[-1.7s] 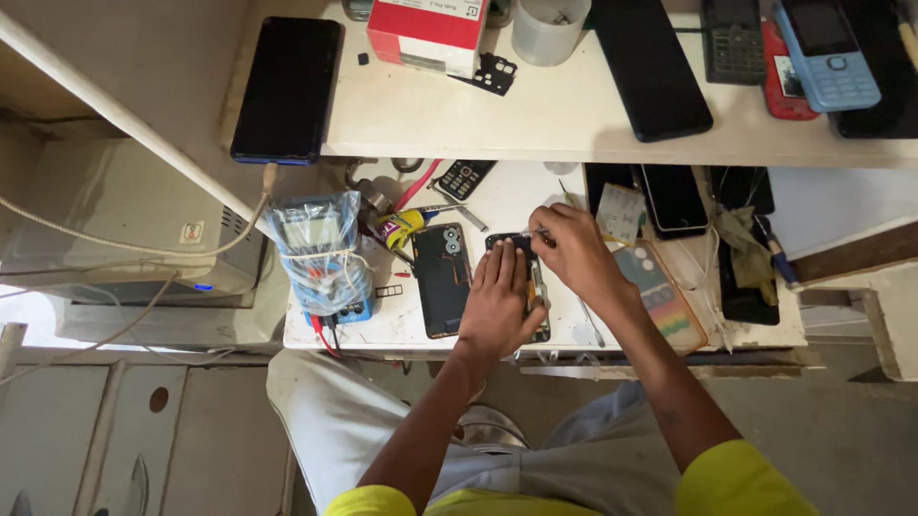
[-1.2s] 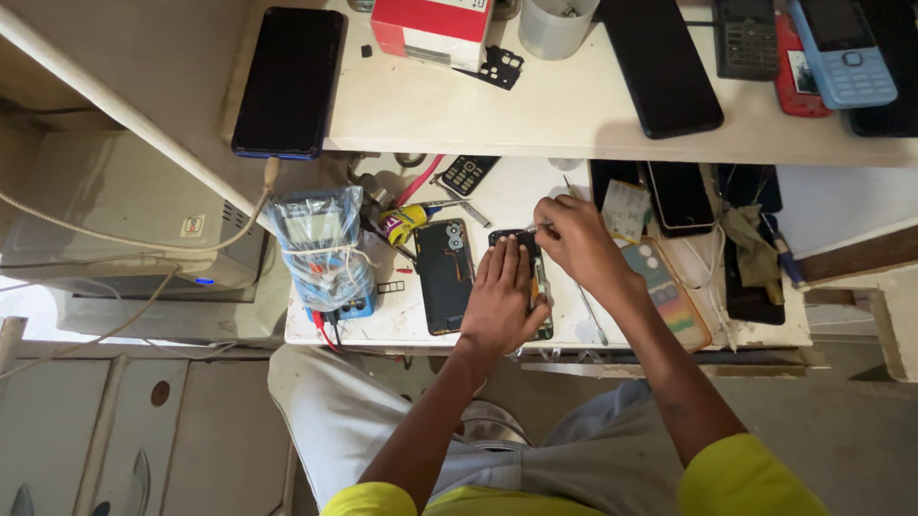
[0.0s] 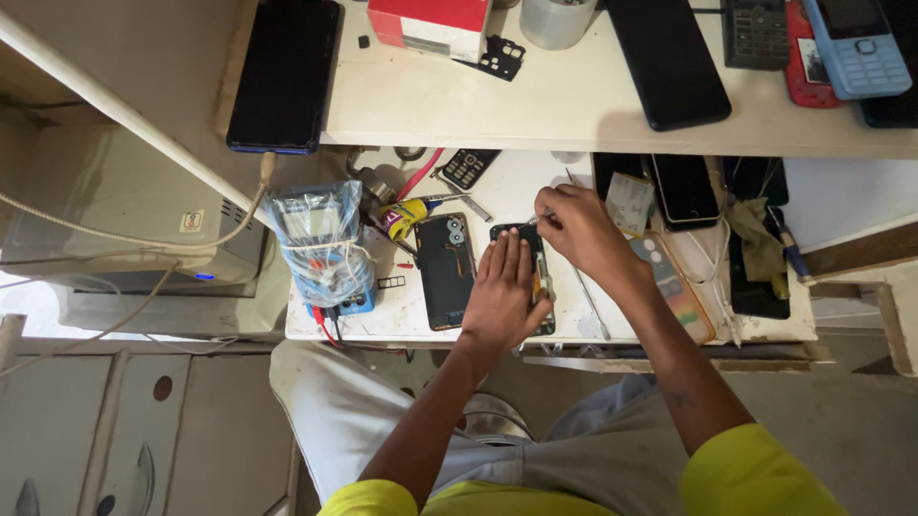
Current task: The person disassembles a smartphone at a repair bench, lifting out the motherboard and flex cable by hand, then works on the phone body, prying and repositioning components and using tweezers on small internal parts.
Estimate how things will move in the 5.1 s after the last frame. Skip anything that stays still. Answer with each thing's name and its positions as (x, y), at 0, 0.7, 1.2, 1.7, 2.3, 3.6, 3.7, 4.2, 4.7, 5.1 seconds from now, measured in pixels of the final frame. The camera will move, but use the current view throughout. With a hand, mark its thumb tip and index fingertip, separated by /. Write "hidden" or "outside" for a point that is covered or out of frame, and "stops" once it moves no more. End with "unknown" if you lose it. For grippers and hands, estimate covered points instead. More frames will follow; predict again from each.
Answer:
metal tweezers: (542, 219) (535, 215) (533, 213) (529, 215) (529, 213) (525, 212) (524, 213) hidden hidden hidden
right hand: (539, 222)/(544, 216) (532, 218)/(543, 211) (528, 217)/(535, 210) (523, 209)/(540, 217) (525, 216)/(530, 206) (530, 207)/(526, 201) (524, 212)/(526, 206) (514, 199)/(509, 196) (510, 210)/(492, 187) (505, 220)/(492, 199)

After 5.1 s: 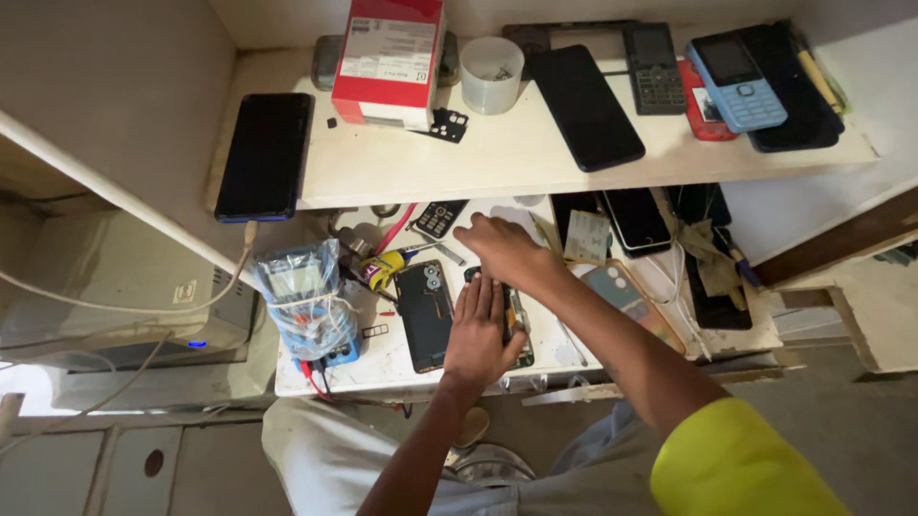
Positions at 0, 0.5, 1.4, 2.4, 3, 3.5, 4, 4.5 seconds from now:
right hand: (483, 263)/(469, 245) (489, 254)/(491, 245) (494, 253)/(496, 243) (493, 251)/(507, 253) (496, 251)/(503, 250) (487, 253)/(505, 255) (497, 248)/(500, 249) (489, 247)/(499, 253)

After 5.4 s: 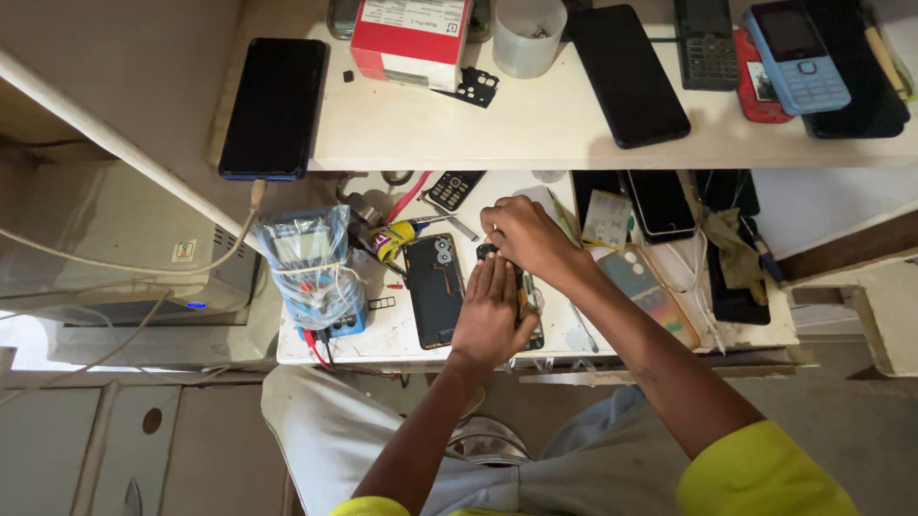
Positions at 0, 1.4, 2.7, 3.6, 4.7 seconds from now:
right hand: (492, 236)/(494, 234) (485, 227)/(493, 233) (483, 233)/(489, 229) (476, 228)/(484, 217) (483, 230)/(487, 226)

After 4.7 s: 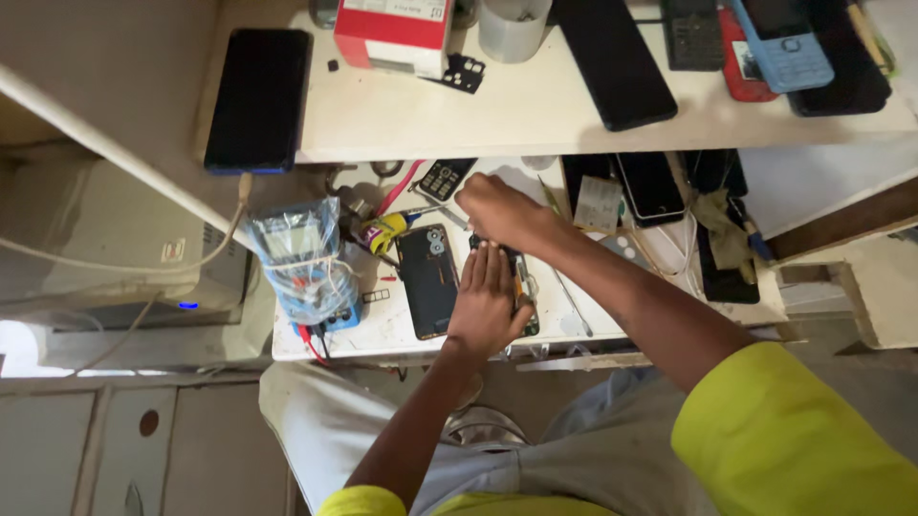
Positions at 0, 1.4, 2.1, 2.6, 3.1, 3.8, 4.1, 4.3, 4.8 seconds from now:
metal tweezers: hidden (520, 210) (591, 349) (579, 346) (575, 339) (540, 284) (525, 240) (521, 258) (518, 259)
left hand: (528, 304)/(499, 254) (529, 301)/(499, 252) (506, 254)/(471, 215) (504, 255)/(474, 215) (464, 239)/(444, 254) (478, 254)/(458, 263) (480, 248)/(461, 265) (479, 250)/(462, 262) (480, 252)/(459, 256)
right hand: (475, 220)/(479, 216) (520, 212)/(523, 215) (594, 352)/(587, 350) (579, 351)/(576, 345) (574, 344)/(571, 332) (550, 307)/(534, 283) (534, 280)/(519, 246) (529, 290)/(514, 256) (535, 307)/(514, 262)

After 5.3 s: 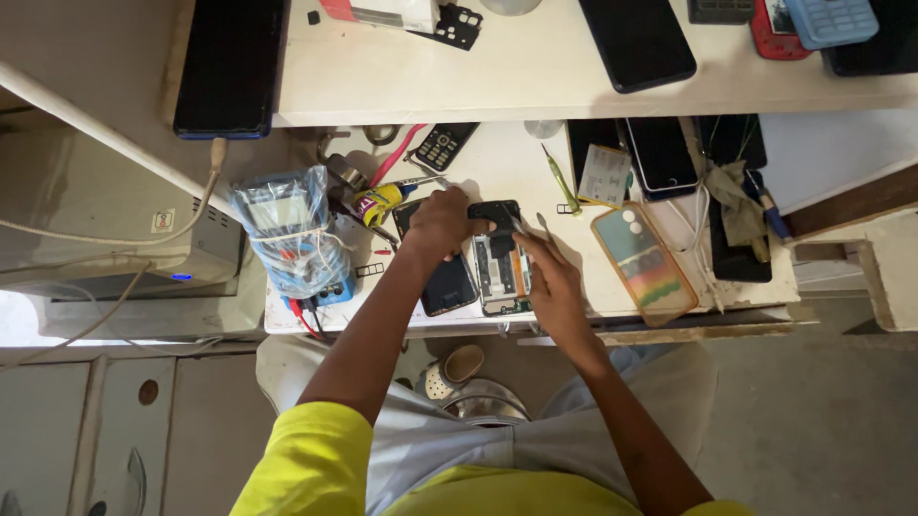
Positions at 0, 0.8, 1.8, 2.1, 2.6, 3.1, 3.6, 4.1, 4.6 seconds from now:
opened smartphone body: (501, 257) (502, 256) (507, 254) (510, 235) (500, 244) (502, 230) (498, 221) (498, 214) (500, 212)
metal tweezers: (525, 232) (557, 260) stops
left hand: (491, 230)/(462, 227) (497, 238)/(481, 200) (499, 233)/(481, 196) (497, 214)/(475, 189) (492, 226)/(468, 197) (495, 209)/(469, 184) (495, 201)/(480, 162) (500, 196)/(490, 157) (499, 197)/(493, 154)
right hand: (539, 267)/(518, 234) (567, 301)/(556, 269) (568, 304)/(557, 273) (566, 305)/(556, 274) (566, 307)/(553, 274) stops

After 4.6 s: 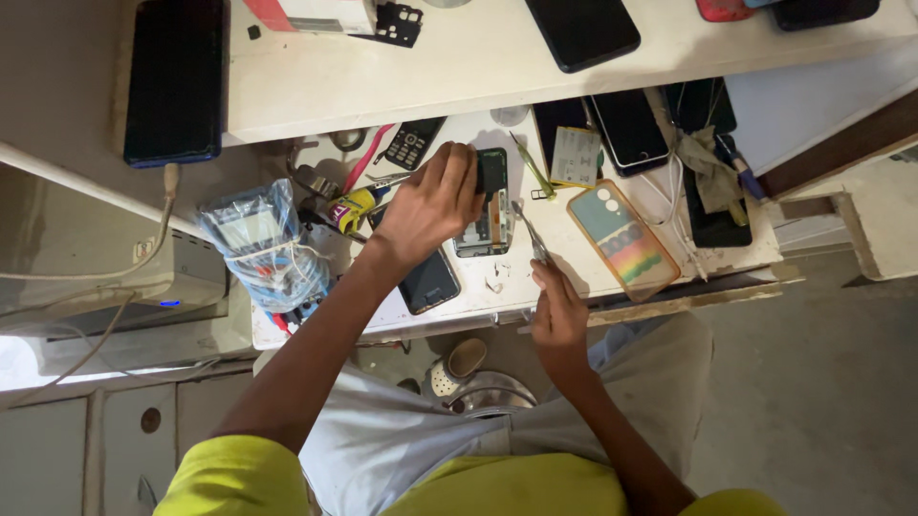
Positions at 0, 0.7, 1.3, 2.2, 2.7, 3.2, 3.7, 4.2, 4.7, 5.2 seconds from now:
opened smartphone body: (479, 204) (481, 222) (487, 243) (486, 242) (488, 240) (490, 240) stops
metal tweezers: (539, 249) (540, 249) (540, 250) (520, 259) (490, 212) (487, 202) (489, 205) (498, 208) (488, 211) (519, 189)
left hand: (476, 188)/(464, 147) (469, 202)/(447, 177) (475, 226)/(458, 177) (471, 216)/(459, 176) (474, 215)/(463, 170) (476, 215)/(464, 181) (482, 212)/(468, 186) (489, 217)/(461, 167) (482, 211)/(462, 169) (474, 209)/(464, 168)
right hand: (550, 292)/(536, 262) (551, 290)/(537, 262) (552, 292)/(537, 265) (528, 295)/(509, 259) (487, 240)/(486, 221) (486, 242)/(489, 225) (507, 239)/(497, 228) (502, 242)/(501, 235) (495, 240)/(488, 229) (512, 223)/(504, 212)

